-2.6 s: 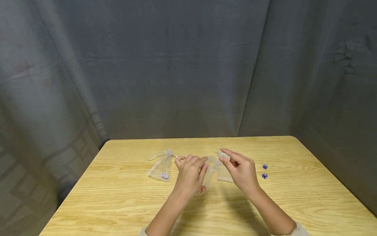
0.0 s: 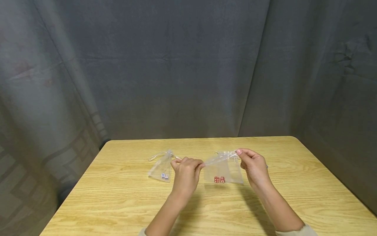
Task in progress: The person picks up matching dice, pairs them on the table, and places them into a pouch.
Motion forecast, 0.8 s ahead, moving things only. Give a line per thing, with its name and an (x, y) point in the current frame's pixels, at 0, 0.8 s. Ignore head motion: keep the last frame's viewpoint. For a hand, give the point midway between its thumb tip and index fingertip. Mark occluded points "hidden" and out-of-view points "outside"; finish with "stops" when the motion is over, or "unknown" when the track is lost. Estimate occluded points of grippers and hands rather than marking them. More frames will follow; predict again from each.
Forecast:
left hand: (207, 168) (198, 164)

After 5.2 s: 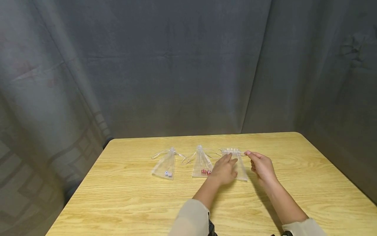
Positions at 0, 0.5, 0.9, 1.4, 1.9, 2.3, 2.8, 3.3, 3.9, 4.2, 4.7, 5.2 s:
blue die: hidden hidden (269, 173) (269, 173) (268, 174) (268, 173) (268, 173) (265, 168) (251, 173) (246, 189) (243, 205) (244, 206)

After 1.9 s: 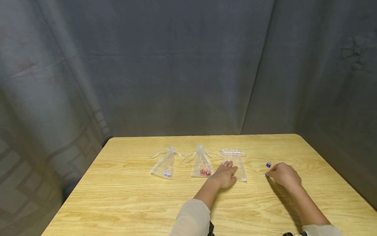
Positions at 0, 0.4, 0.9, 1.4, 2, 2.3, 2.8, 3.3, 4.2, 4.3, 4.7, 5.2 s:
blue die: (267, 175) (267, 174) (267, 175) (264, 169) (250, 174) (245, 190) (242, 205) stops
right hand: (275, 180) (275, 179) (273, 180) (269, 172) (254, 179) (248, 194) (246, 210) (247, 208) (267, 163) (267, 163) (273, 166) (273, 167)

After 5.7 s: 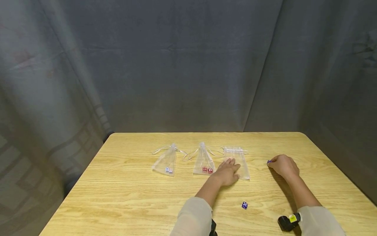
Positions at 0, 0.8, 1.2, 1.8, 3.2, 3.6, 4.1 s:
blue die: (270, 162) (270, 163) (266, 167) (259, 179) (250, 201) stops
right hand: (274, 167) (274, 166) (271, 171) (262, 184) (252, 202) (251, 194) unknown

